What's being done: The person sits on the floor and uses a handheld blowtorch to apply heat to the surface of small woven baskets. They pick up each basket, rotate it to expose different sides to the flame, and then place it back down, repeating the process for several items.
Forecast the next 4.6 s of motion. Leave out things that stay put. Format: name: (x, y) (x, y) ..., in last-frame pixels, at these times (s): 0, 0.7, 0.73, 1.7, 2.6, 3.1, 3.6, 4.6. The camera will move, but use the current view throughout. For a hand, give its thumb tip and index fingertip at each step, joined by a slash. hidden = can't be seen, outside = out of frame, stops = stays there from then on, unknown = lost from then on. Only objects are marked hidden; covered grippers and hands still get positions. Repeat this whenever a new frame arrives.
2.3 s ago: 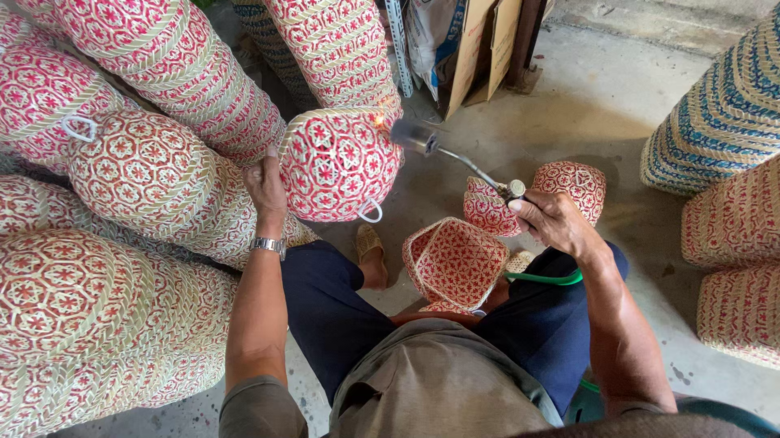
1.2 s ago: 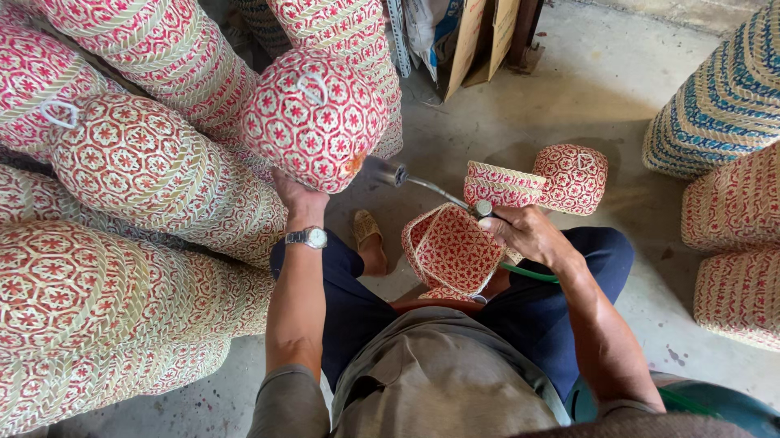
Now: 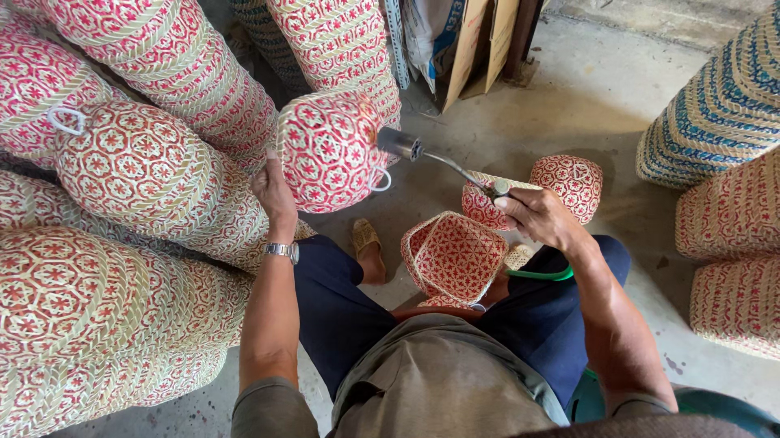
handheld gas blowtorch: (466, 175) (465, 180) (469, 175) (440, 206) (487, 161) (487, 166) (471, 161) (481, 110)
pink-red woven basket with white loop: (329, 151) (334, 155) (335, 155) (325, 139) (324, 141) (334, 144) (312, 121) (381, 131)
left hand: (271, 153)/(281, 183) (283, 156)/(296, 181) (287, 156)/(298, 180) (300, 162)/(308, 151) (274, 159)/(278, 150) (286, 156)/(294, 156) (334, 173)/(329, 159) (391, 200)/(397, 188)
right hand: (498, 202)/(511, 219) (493, 206)/(498, 212) (493, 204)/(499, 208) (474, 233)/(480, 230) (512, 185)/(520, 208) (509, 188)/(519, 212) (502, 186)/(519, 200) (470, 162)/(499, 173)

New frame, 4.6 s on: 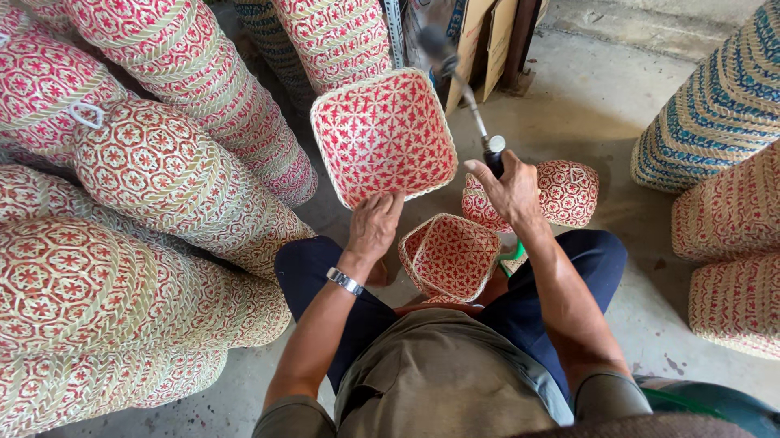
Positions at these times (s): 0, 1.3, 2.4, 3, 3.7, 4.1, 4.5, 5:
handheld gas blowtorch: (477, 117) (501, 139) (400, 214) (410, 175) (424, 176) (441, 184) (434, 172) (434, 193)
pink-red woven basket with white loop: (383, 137) (421, 187) (324, 142) (330, 150) (345, 158) (342, 152) (351, 159) (372, 156)
left hand: (392, 204)/(397, 192) (370, 210)/(367, 215) (321, 202)/(307, 194) (338, 209)/(314, 202) (356, 216)/(332, 207) (332, 204)/(312, 197) (326, 204)/(319, 189) (338, 196)/(337, 188)
right hand: (467, 166)/(495, 176) (505, 170)/(507, 179) (433, 237)/(442, 228) (433, 211)/(447, 205) (446, 215)/(457, 204) (463, 235)/(474, 225) (458, 216)/(467, 211) (449, 221)/(459, 211)

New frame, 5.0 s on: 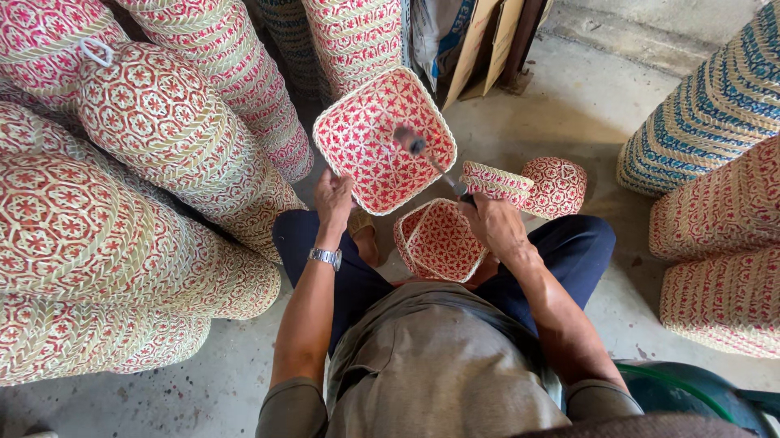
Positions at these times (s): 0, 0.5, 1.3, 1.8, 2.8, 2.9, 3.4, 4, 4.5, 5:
handheld gas blowtorch: (446, 176) (459, 158) (442, 158) (496, 139) (473, 139) (476, 134) (445, 176) (442, 181) (474, 140) (469, 131)
pink-red woven basket with white loop: (384, 140) (392, 146) (381, 159) (370, 157) (426, 214) (414, 201) (364, 159) (322, 136) (363, 169) (411, 196)
left hand: (347, 177)/(346, 169) (354, 178)/(355, 172) (341, 184)/(342, 174) (372, 206)/(363, 195) (367, 222)/(369, 211) (359, 219)/(361, 208) (336, 206)/(332, 198) (326, 199)/(314, 187) (354, 217)/(355, 210) (402, 236)/(362, 217)
right hand: (459, 204)/(469, 196) (468, 196)/(482, 202) (461, 198)/(473, 197) (477, 195)/(488, 210) (475, 186)/(493, 185) (482, 181)/(499, 188) (463, 208)/(475, 205) (465, 211)/(476, 207) (483, 173)/(495, 186) (460, 179)/(464, 183)

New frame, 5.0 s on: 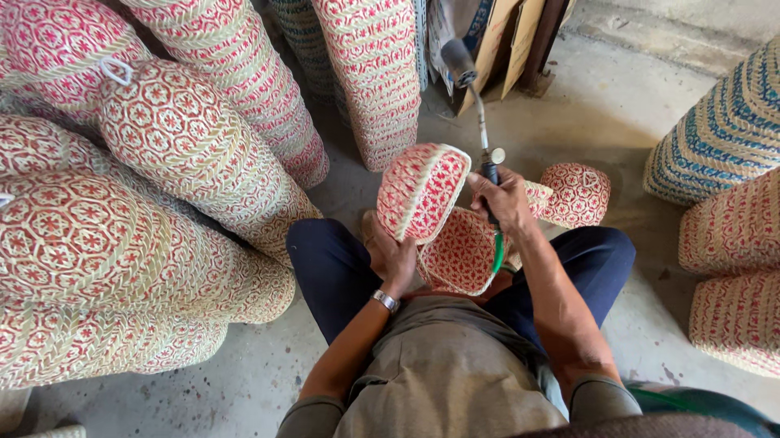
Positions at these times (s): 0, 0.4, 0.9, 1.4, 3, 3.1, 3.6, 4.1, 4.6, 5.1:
handheld gas blowtorch: (483, 127) (493, 119) (483, 130) (492, 136) (541, 125) (543, 124) (533, 128) (526, 128) (523, 130) (542, 112)
pink-red woven basket with white loop: (422, 192) (441, 205) (457, 227) (435, 191) outside outside outside outside outside hidden
left hand: (413, 233)/(373, 212) (435, 254)/(398, 218) (411, 229)/(423, 233) (383, 202)/(383, 198) outside outside outside outside outside outside
right hand: (472, 176)/(476, 180) (469, 176)/(477, 176) (478, 194)/(487, 190) (480, 198)/(487, 194) (521, 174)/(521, 177) (523, 174)/(522, 178) (517, 174)/(518, 177) (514, 173)/(516, 174) (513, 175)/(516, 178) (524, 155)/(527, 159)

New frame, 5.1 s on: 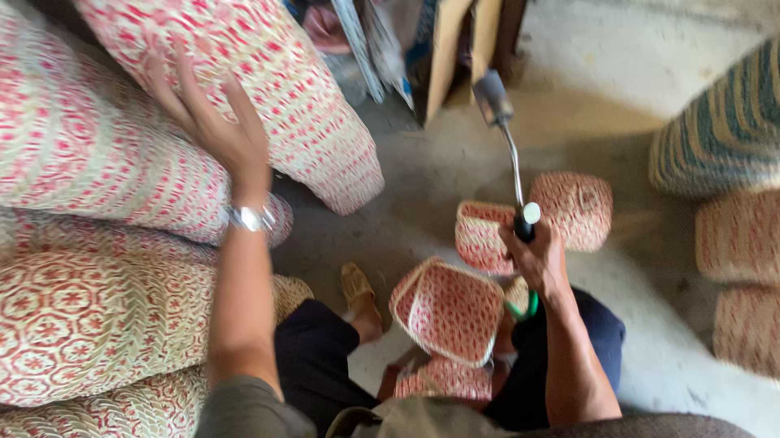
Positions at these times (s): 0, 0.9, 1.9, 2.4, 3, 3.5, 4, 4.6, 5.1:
handheld gas blowtorch: (517, 173) (540, 169) (524, 169) (497, 190) (461, 256) (442, 274) (432, 293) (450, 282) (457, 288)
red floral woven basket with white loop: (455, 313) (447, 303) (419, 294) (381, 239) (303, 237) (260, 282) (244, 300) (230, 295) (222, 265)
left hand: (226, 83)/(179, 57) (430, 351)/(421, 325) (414, 325)/(410, 321) (400, 260)/(399, 252) (264, 253)/(271, 241) (173, 277)/(185, 307) (177, 278)/(182, 301) (118, 291)/(140, 313) (131, 302)/(161, 259)
right hand: (503, 230)/(508, 230) (522, 224)/(526, 229) (514, 226)/(521, 229) (493, 243)/(500, 250) (495, 304)/(499, 291) (473, 323)/(491, 302) (470, 350)/(482, 317) (495, 335)/(507, 312) (497, 337)/(506, 313)

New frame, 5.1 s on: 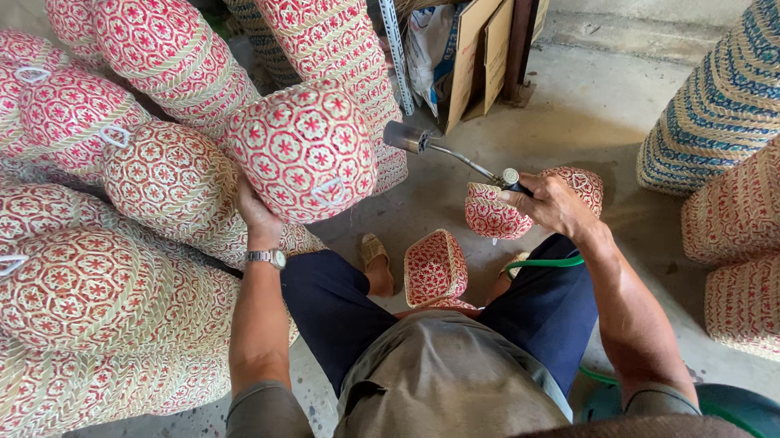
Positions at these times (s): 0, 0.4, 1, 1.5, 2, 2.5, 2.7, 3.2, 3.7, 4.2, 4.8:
handheld gas blowtorch: (473, 165) (452, 184) (458, 174) (469, 163) (447, 167) (431, 175) (433, 176) (448, 198) (473, 172) (442, 185) (467, 176)
red floral woven basket with white loop: (302, 151) (302, 134) (312, 142) (317, 148) (338, 158) (347, 152) (339, 162) (328, 142) (329, 135) (342, 145) (324, 138)
left hand: (235, 170)/(256, 150) (259, 175)/(282, 151) (265, 183)/(283, 172) (254, 165)/(268, 166) (289, 163)/(301, 186) (320, 174)/(333, 171) (316, 168)/(326, 161) (285, 166)/(292, 152) (271, 158)/(279, 147) (307, 157)/(314, 151) (275, 162)/(283, 148)
right hand: (501, 198)/(508, 189) (482, 213)/(490, 204) (480, 207)/(495, 206) (490, 193)/(502, 192) (476, 196)/(486, 189) (460, 207)/(478, 198) (460, 213)/(477, 209) (476, 219)/(495, 215) (499, 201)/(515, 209) (475, 208)/(489, 201) (496, 207)/(510, 210)

